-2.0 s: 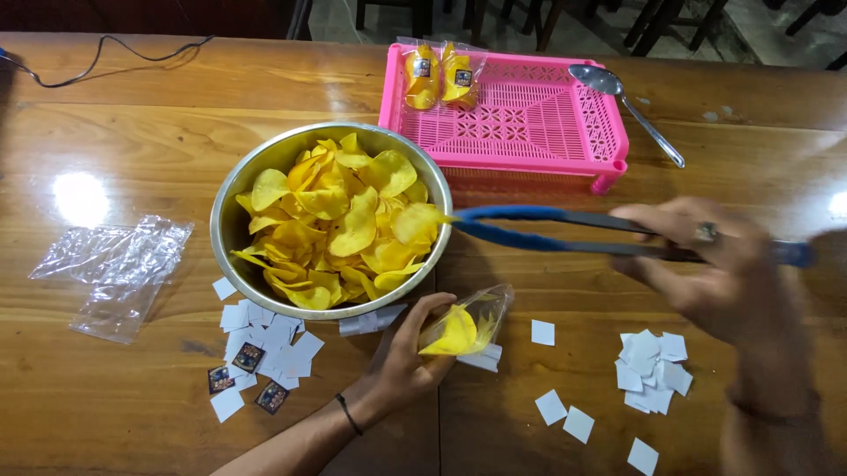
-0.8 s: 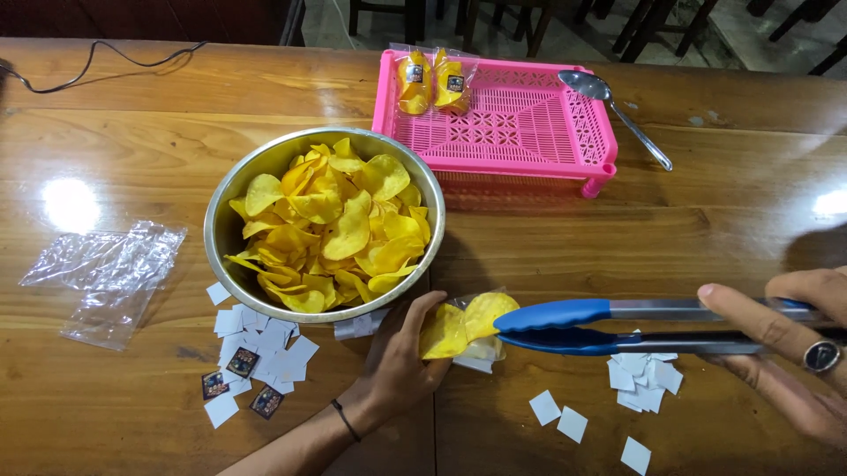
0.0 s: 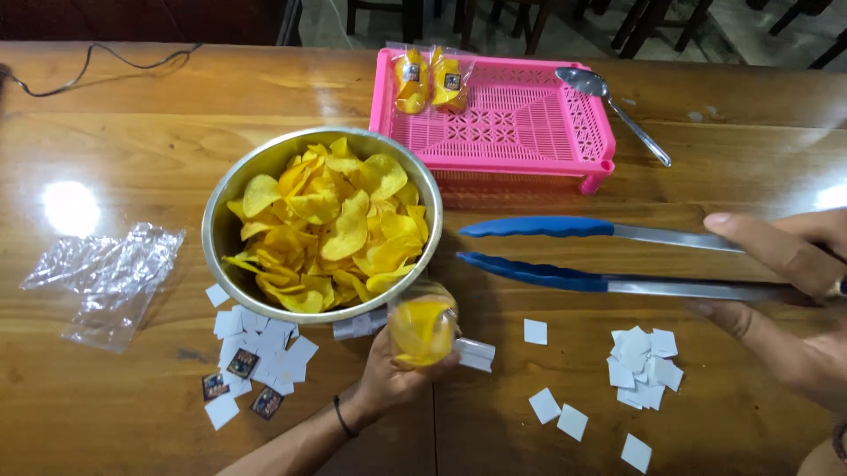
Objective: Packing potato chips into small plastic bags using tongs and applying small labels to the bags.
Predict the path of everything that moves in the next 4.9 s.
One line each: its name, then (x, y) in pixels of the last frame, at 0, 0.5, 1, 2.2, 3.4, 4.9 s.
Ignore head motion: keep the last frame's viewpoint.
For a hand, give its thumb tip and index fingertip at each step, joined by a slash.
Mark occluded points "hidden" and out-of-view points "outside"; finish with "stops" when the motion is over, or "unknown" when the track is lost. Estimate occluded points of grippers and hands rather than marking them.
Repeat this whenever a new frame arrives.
metal tongs with blue tips: (655, 260) (638, 242) (495, 241) (470, 250) stops
small clear plastic bag of chips: (422, 327) (433, 369) (431, 333) (432, 328) (459, 373) (447, 368)
left hand: (453, 357)/(439, 307) (450, 372)/(441, 315) (450, 371)/(449, 311) (440, 359)/(452, 312) (410, 388)/(404, 366) (282, 377)/(282, 355)
right hand: (696, 302)/(716, 224) (625, 269)/(642, 208) (492, 274)/(506, 214) (482, 311)/(505, 217) (468, 328)/(486, 326) unknown

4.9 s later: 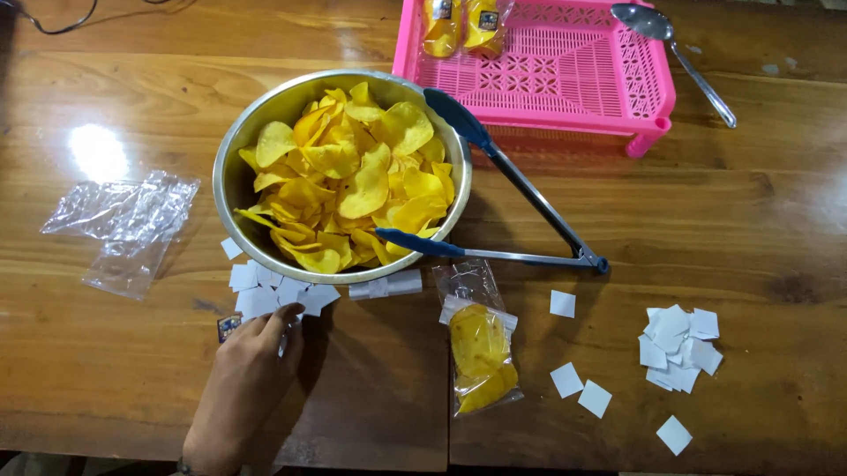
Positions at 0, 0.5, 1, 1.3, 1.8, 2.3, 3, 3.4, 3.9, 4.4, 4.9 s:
small black printed label: hidden hidden hidden (296, 316) (376, 350) (458, 376) (455, 379) (466, 390) stops
left hand: (299, 332)/(300, 310) (287, 337)/(300, 329) (326, 316)/(313, 287) (323, 314)/(315, 304) (387, 369)/(370, 366) (458, 393)/(441, 352) (462, 384)/(460, 390) (473, 396)/(469, 401) (476, 390)/(472, 395) (477, 393)/(473, 402) (475, 396)/(471, 404)

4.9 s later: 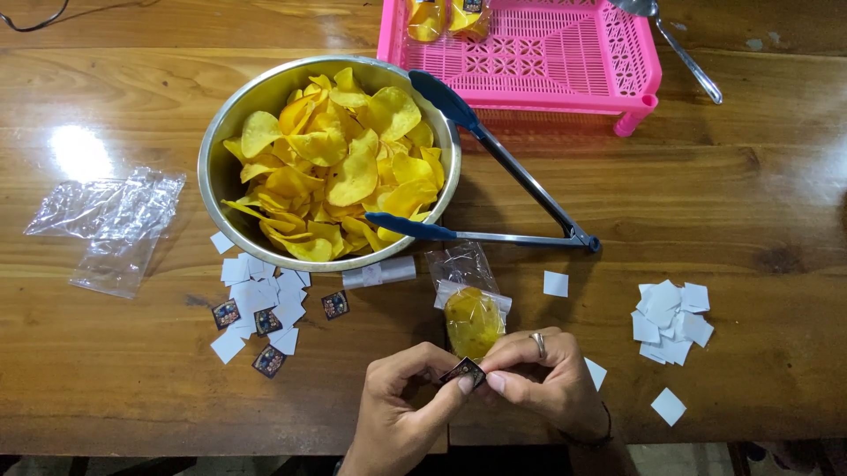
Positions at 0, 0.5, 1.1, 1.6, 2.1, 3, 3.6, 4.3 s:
small black printed label: (466, 374) (466, 375) (466, 375) (464, 377) (466, 378) (482, 356) (464, 341) (469, 333)
left hand: (471, 375)/(467, 383) (472, 377)/(468, 385) (472, 377)/(466, 388) (471, 380)/(464, 387) (474, 381)/(464, 389) (478, 375)/(475, 359) (464, 369)/(463, 369) (470, 365)/(476, 356)
right hand: (489, 378)/(479, 377) (489, 380)/(478, 378) (488, 381)/(480, 380) (486, 385)/(477, 381) (488, 383)/(478, 385) (491, 369)/(489, 366) (477, 372)/(473, 359) (485, 362)/(481, 353)

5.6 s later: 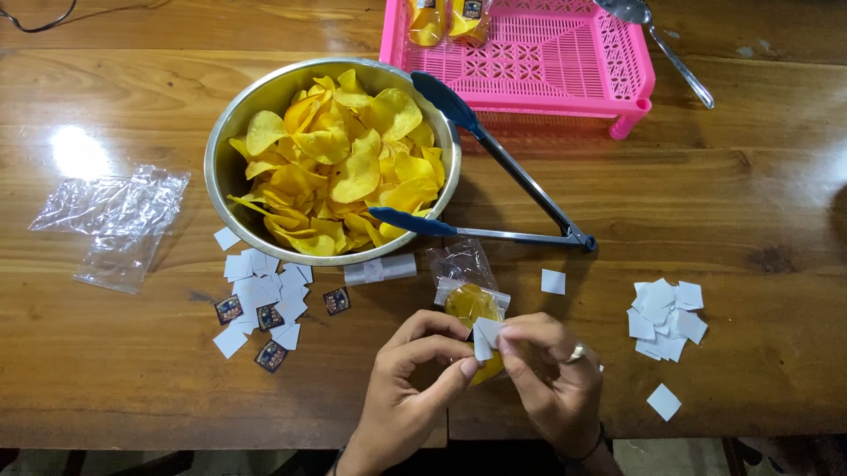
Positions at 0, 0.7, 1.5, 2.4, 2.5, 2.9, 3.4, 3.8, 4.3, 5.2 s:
small clear plastic bag of chips: (471, 309) (471, 309) (471, 309) (458, 320) (458, 319) (458, 317) (466, 321) (466, 346) (476, 320) (454, 336)
small black printed label: (482, 341) (476, 333) (495, 350) (474, 331) (475, 325) (470, 321) (472, 325) (473, 367) (471, 370) (465, 377)
white square label backing paper: (491, 331) (477, 327) (527, 370) (598, 290) stops
left hand: (474, 361)/(481, 362) (474, 351)/(483, 355) (476, 353)/(490, 355) (476, 374)/(451, 316) (477, 373)/(450, 314) (475, 369)/(449, 311) (476, 377)/(452, 312) (451, 343)/(435, 320) (455, 325)/(463, 311) (425, 302)/(423, 281)
right hand: (505, 344)/(502, 338) (491, 350)/(486, 342) (512, 378)/(532, 362) (494, 337)/(475, 321) (495, 334)/(480, 307) (494, 329)/(469, 297) (465, 288)/(473, 256) (474, 333)/(464, 277) (505, 326)/(502, 323) (479, 364)/(476, 327)

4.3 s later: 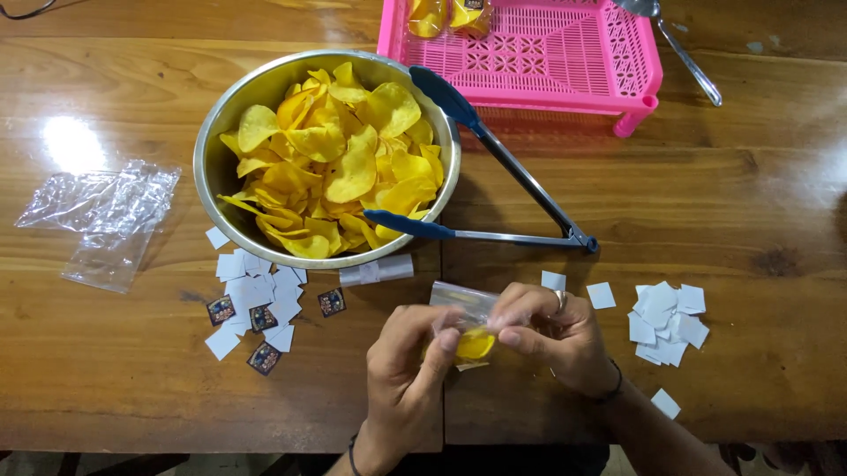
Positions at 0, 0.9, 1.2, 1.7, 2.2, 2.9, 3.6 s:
small clear plastic bag of chips: (472, 333) (451, 349) (458, 357) (471, 367) (471, 351) (462, 353) (470, 353)
small black printed label: (467, 377) (461, 386) (466, 382) (473, 376) (482, 366) (466, 369) (477, 369)
left hand: (452, 335)/(460, 320) (421, 308)/(418, 286) (418, 306)/(403, 281) (454, 333)/(427, 292) (482, 394)/(424, 301) (479, 396)/(407, 284) (488, 404)/(439, 294)
right hand: (503, 335)/(500, 332) (475, 373)/(472, 335) (454, 401)/(448, 339) (460, 353)/(464, 337) (479, 369)/(467, 315) (475, 411)/(449, 334) (483, 397)/(458, 344)

